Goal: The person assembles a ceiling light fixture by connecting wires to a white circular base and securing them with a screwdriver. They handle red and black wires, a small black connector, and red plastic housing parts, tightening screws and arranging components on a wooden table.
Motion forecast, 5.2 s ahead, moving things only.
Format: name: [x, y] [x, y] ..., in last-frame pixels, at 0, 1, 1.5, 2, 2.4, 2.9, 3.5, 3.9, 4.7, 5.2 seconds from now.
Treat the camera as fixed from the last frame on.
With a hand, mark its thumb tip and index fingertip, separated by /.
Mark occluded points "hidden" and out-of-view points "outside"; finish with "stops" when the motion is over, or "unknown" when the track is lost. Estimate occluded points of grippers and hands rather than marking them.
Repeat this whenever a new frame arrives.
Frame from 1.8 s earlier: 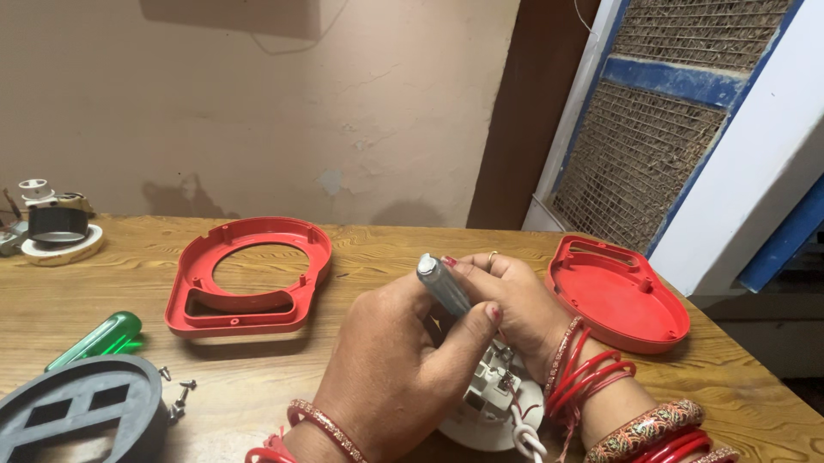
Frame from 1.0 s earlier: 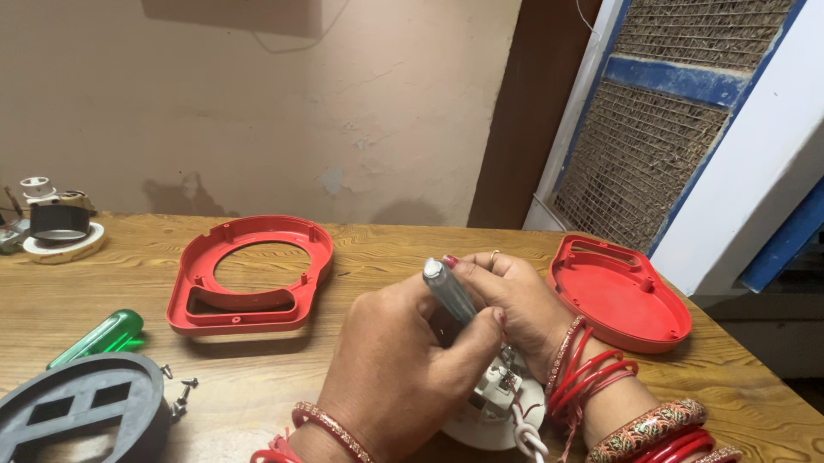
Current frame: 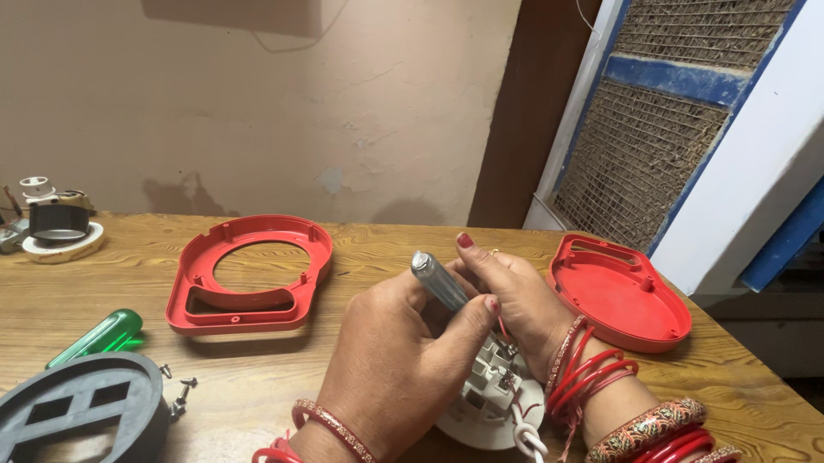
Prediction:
left hand: [491, 302]/[482, 281] [493, 305]/[485, 300] [486, 305]/[480, 295] [493, 308]/[489, 298] [488, 310]/[485, 300] [483, 317]/[477, 318] [492, 310]/[487, 300] [493, 312]/[487, 305] [491, 311]/[485, 307] [483, 314]/[470, 321]

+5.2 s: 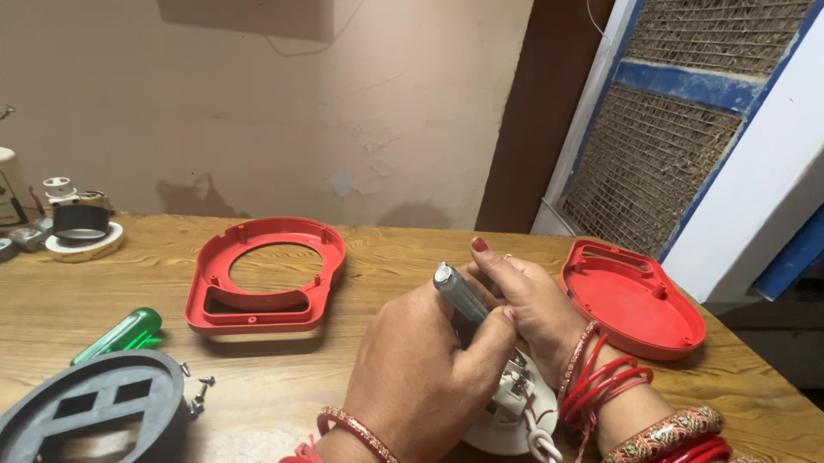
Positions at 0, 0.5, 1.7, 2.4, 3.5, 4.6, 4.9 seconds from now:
clear blue tester screwdriver: [465, 300] [384, 259] [428, 290] [452, 313] [453, 314] [436, 311] [445, 319]
left hand: [497, 320]/[484, 326] [429, 249]/[426, 255] [453, 297]/[435, 253] [489, 316]/[482, 287] [473, 334]/[471, 282] [461, 313]/[461, 292] [467, 326]/[464, 297]
right hand: [479, 240]/[456, 286] [482, 246]/[459, 278] [480, 256]/[467, 265] [486, 258]/[468, 264] [459, 280]/[449, 289] [455, 278]/[450, 277] [458, 273]/[453, 273]

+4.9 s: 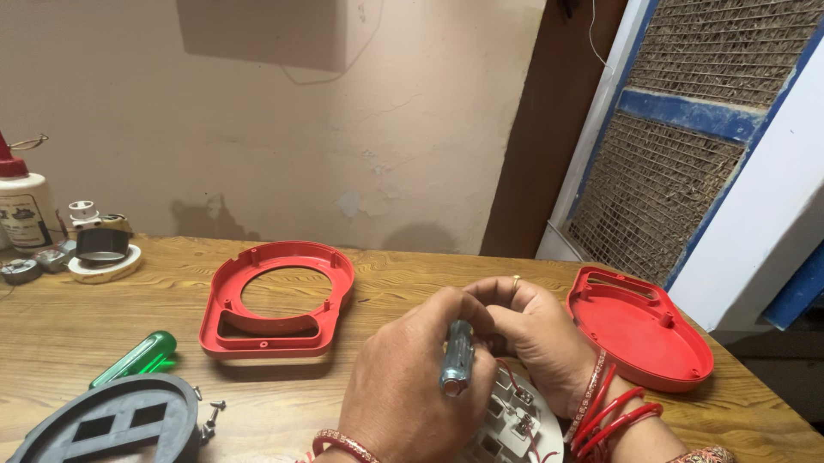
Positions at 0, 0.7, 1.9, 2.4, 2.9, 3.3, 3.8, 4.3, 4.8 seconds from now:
clear blue tester screwdriver: [458, 349] [455, 346] [438, 325] [444, 330] [439, 326] [441, 329] [436, 325] [423, 314] [418, 311]
small connector with red and black wires: hidden hidden [485, 348] [494, 352] [491, 341] [497, 333] [501, 328] [508, 330] [506, 333]
left hand: [480, 356]/[477, 326] [479, 353]/[468, 318] [470, 329]/[452, 280] [482, 334]/[463, 291] [474, 318]/[455, 289] [483, 329]/[464, 286] [468, 321]/[451, 284] [459, 318]/[436, 271] [456, 324]/[436, 268]
right hand: [470, 301]/[465, 301] [487, 308]/[476, 295] [475, 306]/[467, 297] [479, 303]/[460, 293] [482, 304]/[468, 298] [484, 299]/[472, 290] [479, 299]/[468, 292] [483, 297]/[473, 284] [482, 302]/[475, 293]

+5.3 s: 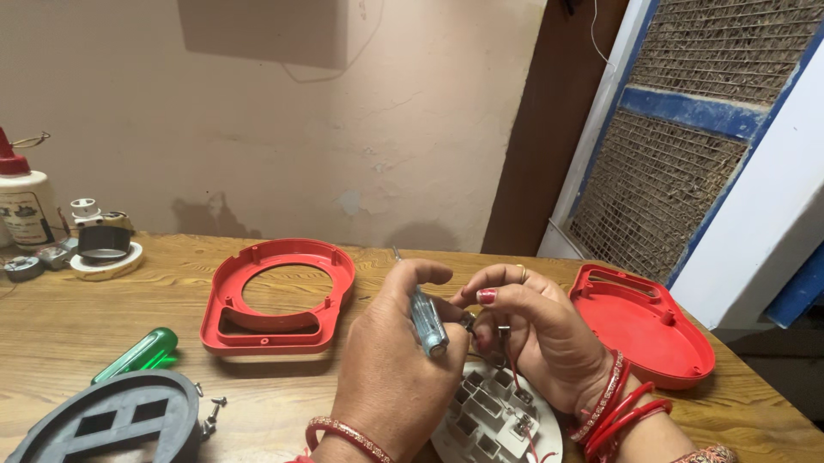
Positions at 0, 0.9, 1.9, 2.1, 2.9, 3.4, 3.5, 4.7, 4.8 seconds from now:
clear blue tester screwdriver: [422, 313] [414, 311] [413, 316] [413, 314] [405, 328] [410, 329] [409, 326] [431, 321] [432, 322]
small connector with red and black wires: [503, 331] [509, 328] [510, 325] [518, 328] [491, 335] [486, 337] stops
small black connector on black wire: [466, 319] [457, 314] [446, 319] [442, 320] [438, 333] [450, 349] [450, 350] hidden hidden
left hand: [453, 327]/[443, 270] [452, 321]/[430, 274] [451, 320]/[420, 271] [449, 326]/[417, 277] [438, 344]/[412, 289] [429, 357]/[411, 292] [432, 344]/[412, 285] [468, 326]/[464, 292] [471, 332]/[460, 294]
right hand: [491, 293]/[476, 286] [497, 286]/[481, 285] [505, 278]/[489, 287] [510, 275]/[493, 287] [503, 270]/[491, 288] [493, 276]/[480, 296] [492, 277]/[478, 296] [484, 280]/[479, 299] [482, 279]/[477, 297]

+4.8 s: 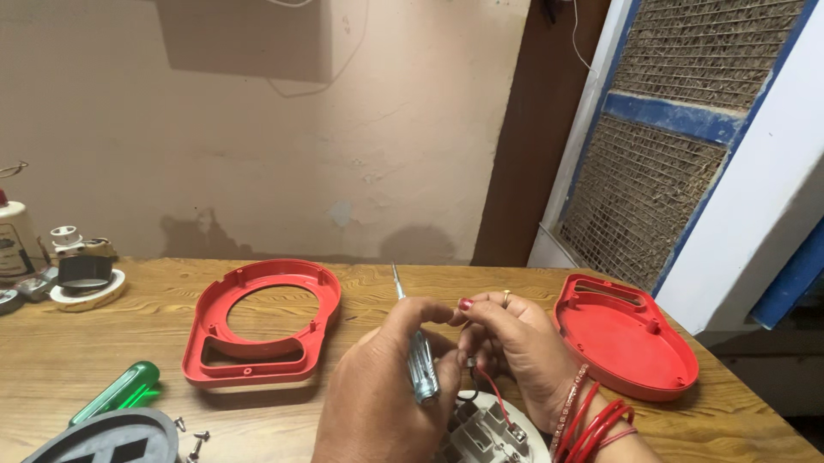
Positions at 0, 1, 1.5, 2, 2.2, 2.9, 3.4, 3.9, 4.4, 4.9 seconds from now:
clear blue tester screwdriver: [417, 349] [445, 362] [461, 372] [419, 354] [420, 360] [415, 390] [424, 389] [409, 401] [415, 384] [440, 367]
small connector with red and black wires: [470, 364] hidden hidden [482, 375] [481, 372] [481, 373] [490, 372] stops
small black connector on black wire: hidden hidden hidden [451, 378] [451, 377] [451, 379] [462, 381] [460, 387] [461, 375] [478, 377]
left hand: [456, 357]/[445, 319] [464, 378]/[459, 318] [473, 391]/[477, 329] [432, 360]/[429, 315] [434, 359]/[430, 315] [427, 390]/[435, 319] [450, 360]/[441, 320] [450, 352]/[439, 322] [450, 371]/[428, 309] [460, 370]/[408, 314]
right hand: [468, 301]/[464, 319] [472, 307]/[464, 317] [467, 310]/[459, 319] [473, 303]/[466, 316] [476, 301]/[467, 312] [480, 306]/[469, 318] [492, 309]/[484, 319] [546, 323]/[528, 326] [552, 362]/[536, 361] [519, 370]/[503, 366]

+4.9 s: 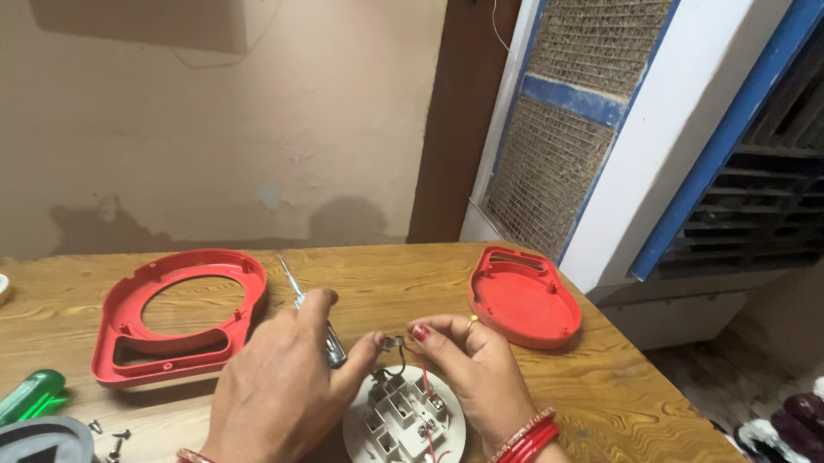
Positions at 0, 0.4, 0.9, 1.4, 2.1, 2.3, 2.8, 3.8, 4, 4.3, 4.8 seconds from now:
clear blue tester screwdriver: [326, 334] [292, 323] [293, 330] [281, 338] [255, 331] [245, 328] stops
small connector with red and black wires: [398, 341] [392, 343] [393, 344] [403, 343] [403, 349] [404, 349] [407, 346] [419, 346] stops
small black connector on black wire: [386, 343] [375, 348] [379, 355] [379, 355] [379, 355] [379, 355] [374, 357] hidden hidden hidden hidden
left hand: [372, 338]/[324, 293] [369, 341]/[316, 341] [360, 365]/[309, 351] [364, 363]/[307, 352] [344, 338]/[304, 331] [362, 345]/[355, 306] [377, 368]/[391, 327] [366, 321]/[356, 296] [369, 327]/[361, 295] [363, 331]/[361, 297] [372, 336]/[371, 312]
right hand: [427, 333]/[415, 332] [415, 344]/[402, 342] [409, 346]/[397, 345] [423, 339]/[409, 340] [419, 336]/[404, 341] [420, 339]/[407, 343] [427, 336]/[416, 342] [445, 336]/[422, 339] [443, 335]/[420, 340] stops

